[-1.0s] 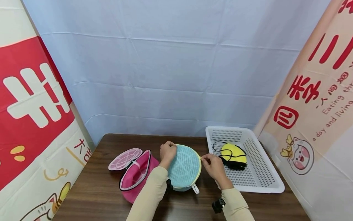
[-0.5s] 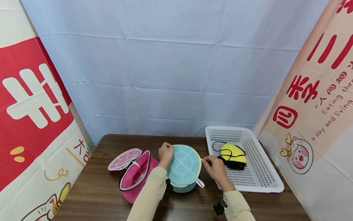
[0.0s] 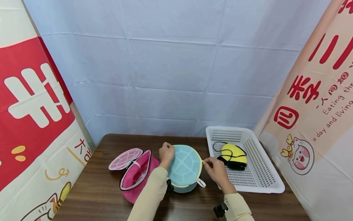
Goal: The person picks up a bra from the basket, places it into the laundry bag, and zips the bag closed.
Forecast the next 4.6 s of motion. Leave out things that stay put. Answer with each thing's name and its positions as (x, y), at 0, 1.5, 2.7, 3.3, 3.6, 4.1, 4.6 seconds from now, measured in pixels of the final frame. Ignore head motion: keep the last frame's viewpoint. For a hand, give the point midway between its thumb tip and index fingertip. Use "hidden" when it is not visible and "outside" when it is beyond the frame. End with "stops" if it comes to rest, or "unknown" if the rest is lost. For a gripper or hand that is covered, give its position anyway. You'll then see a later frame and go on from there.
left hand: (175, 148) (195, 147) (185, 147) (180, 146) (176, 147) stops

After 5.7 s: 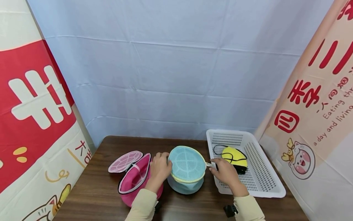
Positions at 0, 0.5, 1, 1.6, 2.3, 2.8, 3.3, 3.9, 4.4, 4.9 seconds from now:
pink mesh laundry bag: (136, 179) (136, 179) (141, 186) (144, 183) (142, 182) (142, 181) (141, 182) (141, 181) (143, 178) (145, 177)
left hand: (174, 157) (169, 161) (163, 164) (151, 166) (142, 167) (136, 168) (129, 175) (133, 175) (133, 164) (137, 162)
right hand: (214, 164) (219, 161) (221, 159) (226, 155) (232, 153) (237, 151) (242, 153) (246, 160) (245, 163) (245, 164)

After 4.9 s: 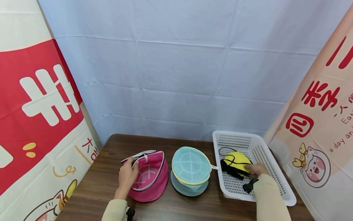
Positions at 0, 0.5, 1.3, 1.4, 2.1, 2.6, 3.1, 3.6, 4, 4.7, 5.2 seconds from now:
yellow bra with black straps: (237, 163) (237, 164) (236, 162) (236, 162) (238, 162) (240, 160) (239, 157) (240, 154) (241, 152) (241, 146) (236, 141)
right hand: (252, 168) (251, 169) (250, 163) (249, 162) (248, 160) (249, 159) (248, 157) (250, 155) (252, 154) (251, 149) (247, 145)

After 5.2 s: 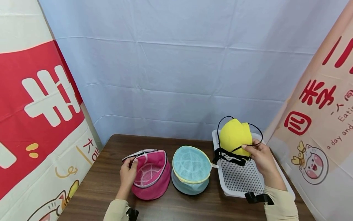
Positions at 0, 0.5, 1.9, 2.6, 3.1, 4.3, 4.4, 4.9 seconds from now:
pink mesh laundry bag: (151, 174) (151, 174) (150, 175) (151, 175) (151, 175) (151, 180) stops
yellow bra with black straps: (236, 139) (227, 137) (201, 138) (189, 142) (184, 141) (161, 147) (159, 148) (156, 151)
right hand: (247, 144) (239, 141) (214, 143) (202, 148) (196, 147) (175, 153) (174, 154) (170, 158)

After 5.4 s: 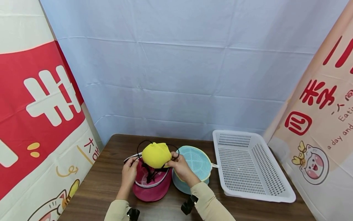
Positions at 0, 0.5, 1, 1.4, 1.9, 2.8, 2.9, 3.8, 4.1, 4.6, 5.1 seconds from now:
pink mesh laundry bag: (151, 182) (151, 183) (150, 183) (150, 184) (149, 183) (149, 182) (149, 182) (148, 184) (148, 185) (149, 186) (144, 189)
yellow bra with black straps: (156, 156) (155, 159) (153, 155) (151, 163) (150, 166) (147, 169) (146, 169) (146, 172) (145, 173) (146, 175) (145, 177)
right hand: (170, 162) (169, 164) (165, 163) (164, 168) (163, 170) (157, 172) (156, 172) (153, 178) (153, 177) (154, 178) (152, 185)

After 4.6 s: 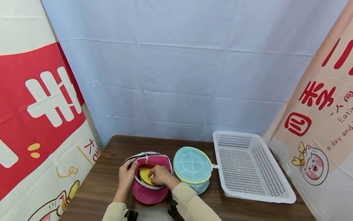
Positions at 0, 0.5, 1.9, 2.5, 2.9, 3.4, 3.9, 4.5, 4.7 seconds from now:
right hand: (154, 179) (153, 186) (152, 181) (154, 176) (157, 172) (159, 162) (162, 156) stops

